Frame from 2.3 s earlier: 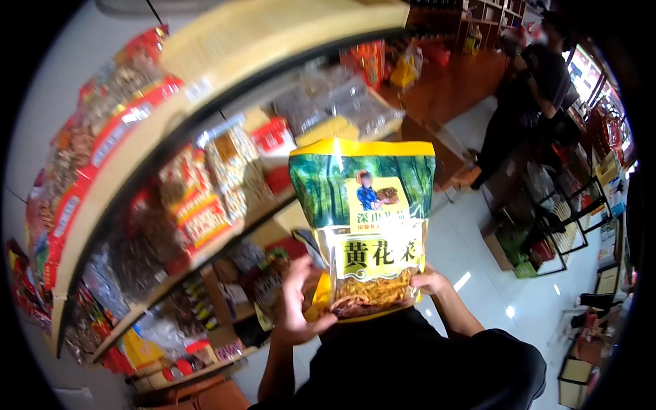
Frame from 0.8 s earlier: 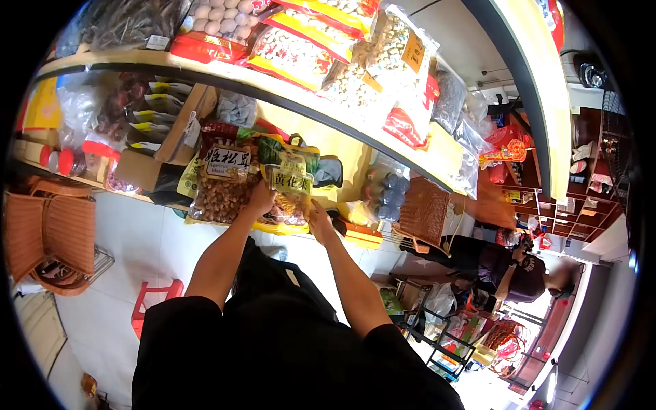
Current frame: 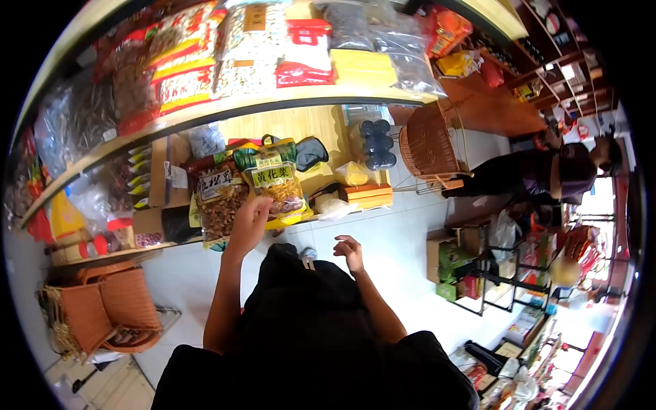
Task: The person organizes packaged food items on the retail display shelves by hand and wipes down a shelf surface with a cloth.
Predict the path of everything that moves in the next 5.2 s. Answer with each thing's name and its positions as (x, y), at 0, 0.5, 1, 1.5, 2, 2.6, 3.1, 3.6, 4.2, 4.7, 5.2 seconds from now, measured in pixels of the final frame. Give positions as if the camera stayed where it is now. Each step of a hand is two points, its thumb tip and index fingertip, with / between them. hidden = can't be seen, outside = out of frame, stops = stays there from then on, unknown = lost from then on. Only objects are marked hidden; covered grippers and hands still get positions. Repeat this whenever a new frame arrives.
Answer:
red bag of dried antler mushrooms: hidden hidden hidden hidden hidden hidden hidden hidden (49, 121) (149, 206) (191, 222)
left hand: (266, 211)/(270, 203) outside outside unknown
right hand: (341, 242)/(336, 237) (352, 250)/(346, 247) (365, 271)/(360, 265) (347, 180)/(339, 179) unknown

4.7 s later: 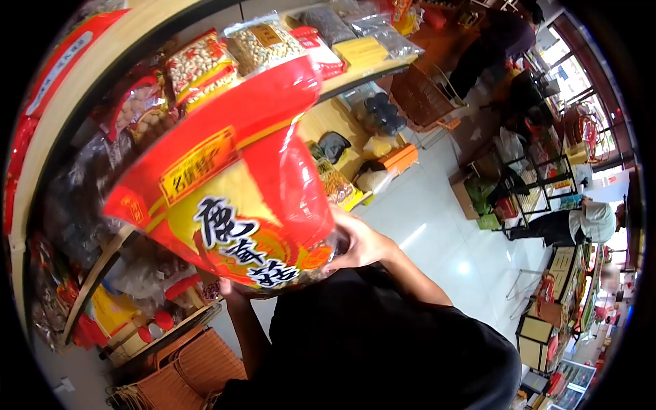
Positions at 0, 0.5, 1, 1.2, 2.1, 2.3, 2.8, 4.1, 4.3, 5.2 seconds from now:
red bag of dried antler mushrooms: (246, 220) (277, 234) (288, 222) (282, 207) (271, 209) stops
left hand: (218, 277)/(228, 244) (254, 263)/(263, 253) (262, 236)/(272, 230) (256, 220)/(264, 219) (256, 236)/(258, 236) (253, 247)/(254, 245) (257, 261)/(254, 265) (40, 184)/(31, 167) unknown
right hand: (324, 269)/(308, 210) (322, 262)/(310, 225) (318, 233)/(316, 211) (305, 219)/(302, 201) (308, 214)/(312, 202) (318, 221)/(317, 207) (308, 208)/(304, 204) outside unknown

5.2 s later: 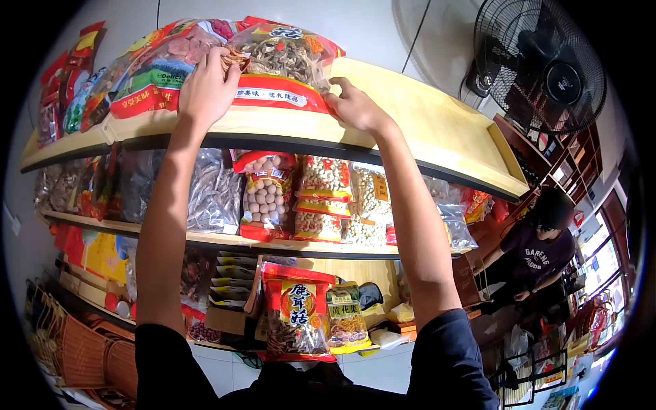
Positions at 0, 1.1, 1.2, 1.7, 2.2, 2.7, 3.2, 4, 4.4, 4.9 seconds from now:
red bag of dried antler mushrooms: (279, 65) (280, 65) (279, 65) (283, 66) (306, 57) (368, 30) (390, 237) (280, 329) (286, 335) (306, 321)
left hand: (234, 63)/(223, 53) (234, 66)/(221, 55) (234, 66)/(220, 56) (241, 51)/(225, 52) (272, 40)/(267, 29) (291, 27)/(316, 4) (296, 315)/(262, 227) (238, 334)/(241, 324) (252, 339)/(260, 331) (272, 317)/(280, 318)
right hand: (326, 94)/(335, 82) (327, 95)/(329, 93) (326, 95)/(328, 94) (323, 84)/(324, 99) (348, 69)/(341, 85) (409, 104)/(383, 78) (403, 303)/(386, 235) (315, 360)/(314, 332) (321, 357)/(314, 337) (333, 340)/(322, 330)

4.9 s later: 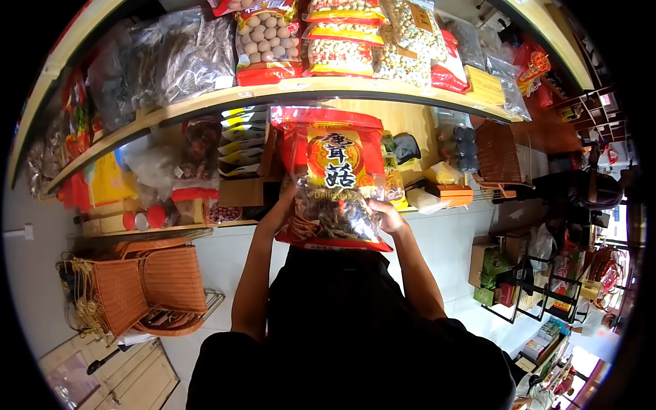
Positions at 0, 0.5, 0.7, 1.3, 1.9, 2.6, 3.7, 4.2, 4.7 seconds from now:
red bag of dried antler mushrooms: (335, 179) (323, 166) (325, 165) (329, 165) (328, 167) stops
left hand: (292, 179)/(303, 178) (283, 157)/(294, 161) (283, 162)/(294, 165) (282, 168)/(283, 173) (291, 186)/(288, 184) (292, 186)/(291, 190) (280, 206)/(281, 208) (288, 187)/(286, 189) (283, 184)/(285, 188)
right hand: (369, 203)/(355, 190) (351, 179)/(346, 171) (351, 176)/(355, 160) (370, 175)/(370, 167) (373, 179)/(366, 177) (375, 175)/(359, 175) (379, 177)/(381, 176) (376, 188)/(376, 189) (374, 193)/(376, 194)

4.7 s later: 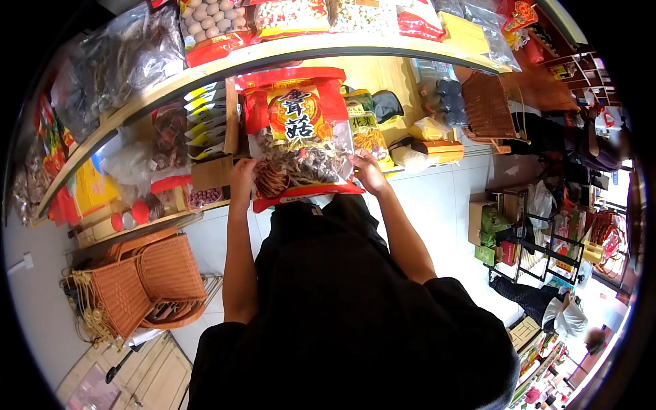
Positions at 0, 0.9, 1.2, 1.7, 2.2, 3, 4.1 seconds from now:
left hand: (252, 158)/(255, 162) (247, 168)/(252, 168) (248, 159)/(252, 161) (245, 157)/(248, 161) (266, 162)/(250, 154) (314, 134)/(299, 117) (295, 164)/(289, 154)
right hand: (351, 155)/(352, 156) (353, 154)/(356, 156) (353, 146)/(352, 154) (352, 146)/(351, 156) (363, 159)/(360, 162) (411, 179)/(405, 179) (387, 158)/(382, 158)

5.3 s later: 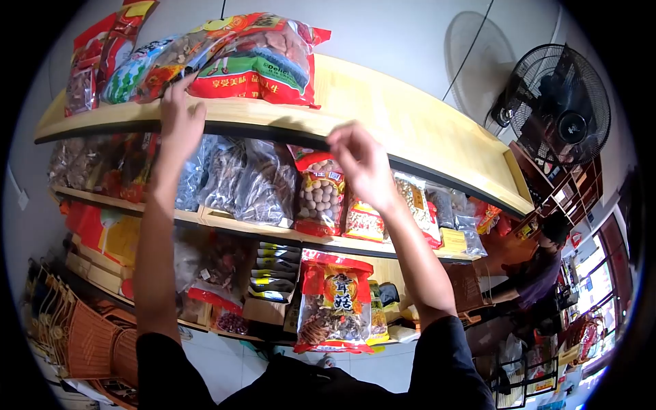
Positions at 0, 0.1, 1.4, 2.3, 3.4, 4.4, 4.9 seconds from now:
left hand: (200, 110)/(195, 88) (216, 198)/(214, 182) (281, 377)/(277, 367) (297, 383)/(292, 378) (326, 361)/(320, 365) (316, 367)/(311, 374) (321, 383)/(318, 381)
right hand: (338, 161)/(334, 158) (340, 240)/(334, 239) (378, 406)/(371, 403) (384, 400)/(374, 403) (398, 387)/(393, 391) (393, 404)/(385, 406) (404, 385)/(398, 385)

